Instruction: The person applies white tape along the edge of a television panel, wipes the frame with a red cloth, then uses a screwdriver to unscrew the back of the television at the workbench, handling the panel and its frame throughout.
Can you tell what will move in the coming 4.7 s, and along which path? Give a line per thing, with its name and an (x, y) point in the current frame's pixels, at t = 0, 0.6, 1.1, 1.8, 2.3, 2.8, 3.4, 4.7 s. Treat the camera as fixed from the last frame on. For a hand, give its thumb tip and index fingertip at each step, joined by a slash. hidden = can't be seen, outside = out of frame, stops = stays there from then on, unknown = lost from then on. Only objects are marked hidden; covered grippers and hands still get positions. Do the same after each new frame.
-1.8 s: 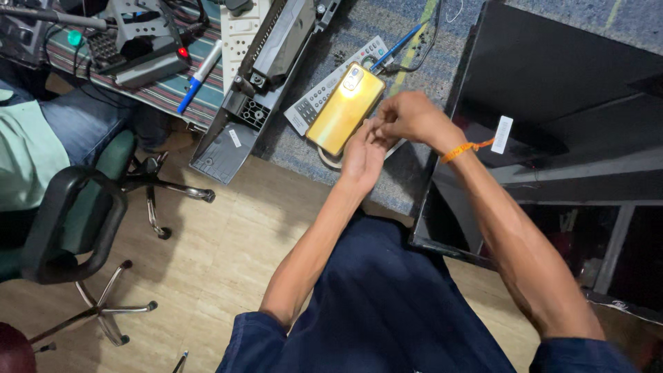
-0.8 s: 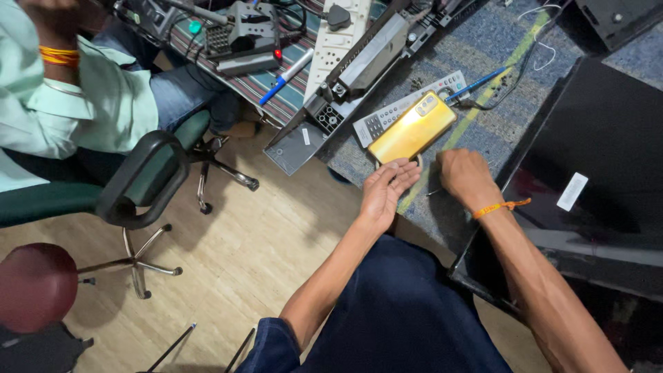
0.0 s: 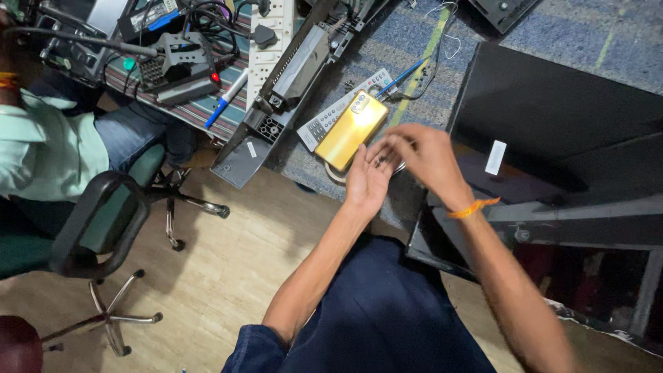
long red-handled screwdriver: hidden hidden outside outside (538, 298) outside (337, 265) (444, 345)
bunch of small dark screws: (379, 161) (419, 145) (441, 160) (443, 180) (527, 349) hidden hidden hidden
left hand: (359, 144)/(387, 140) (334, 86)/(368, 70) outside outside (413, 287)/(414, 288) (440, 370)/outside (371, 334)/(386, 343) (391, 310)/(385, 291)
right hand: (397, 141)/(396, 135) (429, 134)/(412, 131) (453, 147)/(444, 150) (458, 166)/(444, 173) (542, 339)/(530, 344) (456, 342)/(446, 346) (433, 345)/(427, 357) outside/(463, 352)

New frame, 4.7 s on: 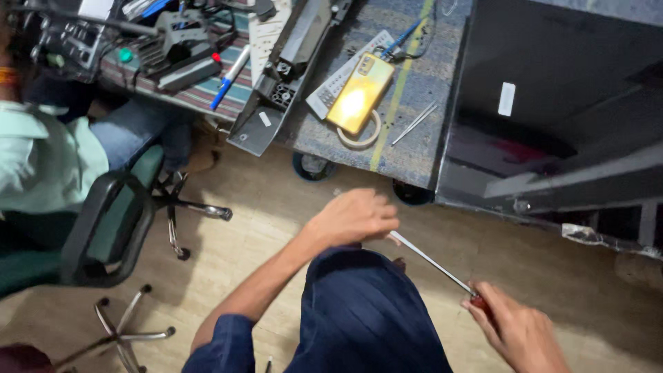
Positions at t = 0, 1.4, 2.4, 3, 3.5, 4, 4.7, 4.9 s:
long red-handled screwdriver: (452, 277) (438, 338) (415, 308) (408, 297) (403, 294) (405, 295) (408, 303) (408, 302)
left hand: (393, 242)/(385, 224) (393, 223)/(399, 225) (415, 204)/(429, 209) (422, 207)/(432, 204) (419, 216)/(433, 226) (435, 229)/(416, 233) (408, 193)/(413, 200) (387, 142)/(385, 130)
right hand: (460, 304)/(471, 280) outside (416, 286)/(411, 277) (418, 271)/(408, 262) (415, 259)/(408, 261) (414, 263)/(409, 264) (425, 265)/(412, 258) (425, 264)/(418, 262)

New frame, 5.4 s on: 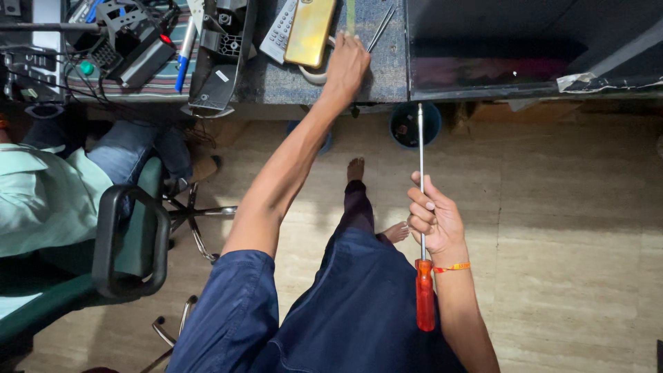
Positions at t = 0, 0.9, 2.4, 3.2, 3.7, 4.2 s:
long red-handled screwdriver: (423, 220) (421, 217) (416, 215) (513, 317) (590, 327) outside
left hand: (357, 48)/(355, 32) outside (359, 117)/(359, 119) (460, 180)/(466, 187) (555, 182)/(552, 190) outside
right hand: (429, 180)/(415, 178) (429, 173)/(412, 173) (416, 171)/(402, 163) (499, 287)/(503, 271) (579, 276)/(584, 262) outside

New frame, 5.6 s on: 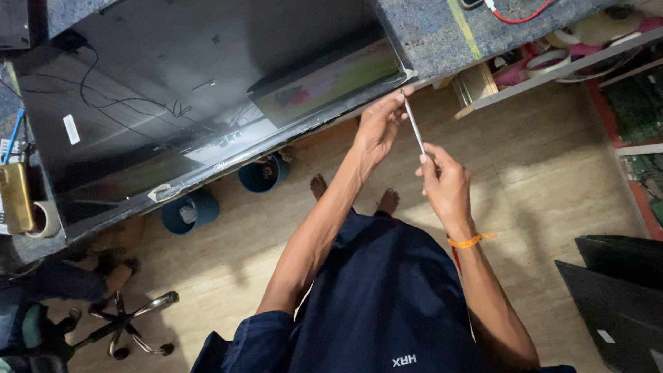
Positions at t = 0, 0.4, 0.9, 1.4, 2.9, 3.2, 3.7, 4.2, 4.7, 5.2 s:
long red-handled screwdriver: (435, 189) (437, 187) (449, 186) (456, 187) (451, 175) (455, 196) (430, 208) (420, 251) (396, 264) (404, 259)
left hand: (402, 93)/(411, 87) (400, 90)/(409, 86) (421, 104)/(420, 116) (418, 107)/(431, 117) (386, 127)/(398, 121) (366, 143)/(377, 141) (337, 155)/(344, 150) (324, 180)/(333, 174) (303, 193)/(315, 190) (306, 195)/(314, 196)
right hand: (423, 158)/(422, 146) (422, 152)/(419, 144) (436, 154)/(434, 151) (456, 157)/(439, 153) (469, 234)/(476, 218) (488, 253)/(499, 233) (474, 258)/(484, 239) (462, 308)/(472, 289) (439, 320)/(446, 299) (452, 312)/(458, 290)

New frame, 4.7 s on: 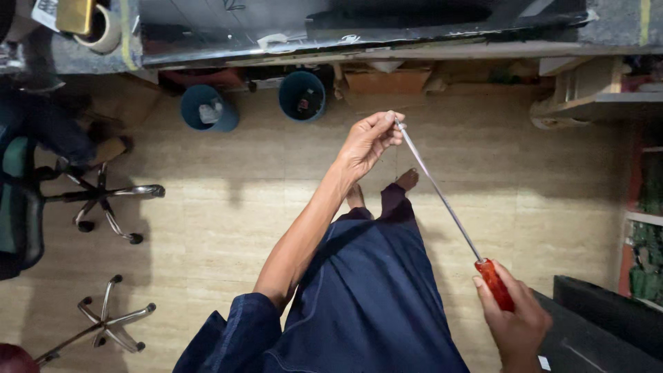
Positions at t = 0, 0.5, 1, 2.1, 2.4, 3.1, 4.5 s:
long red-handled screwdriver: (454, 217) (462, 215) (448, 205) (407, 161) (403, 160) (405, 154) (417, 199)
left hand: (387, 116)/(398, 119) (389, 118)/(393, 124) (396, 106)/(403, 108) (393, 72)/(408, 76) (399, 94)/(404, 99) (403, 94)/(411, 104) (357, 110)/(371, 110)
right hand: (479, 278)/(497, 261) (494, 275)/(511, 257) (464, 264)/(481, 245) (423, 213)/(405, 208) (426, 214)/(400, 209) (414, 215)/(421, 198) (437, 261)/(446, 234)

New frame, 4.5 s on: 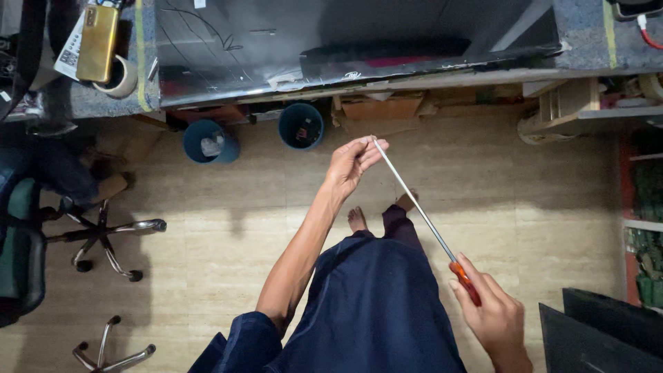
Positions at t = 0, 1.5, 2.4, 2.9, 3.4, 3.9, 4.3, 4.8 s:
long red-handled screwdriver: (428, 222) (469, 176) (475, 170) (483, 172) (476, 173) (481, 169) (481, 168) (488, 172)
left hand: (362, 140)/(375, 139) (463, 72)/(478, 73) (459, 80)/(475, 80) (475, 116)/(478, 120) (473, 120)/(483, 124) (474, 120)/(481, 121) (471, 119)/(482, 121) (408, 139)/(423, 142)
right hand: (454, 282)/(460, 254) (461, 234)/(481, 217) (479, 226)/(491, 219) (524, 229)/(517, 215) (503, 239)/(495, 227) (495, 235)/(509, 219) (490, 226)/(504, 207) (512, 229)/(488, 215)

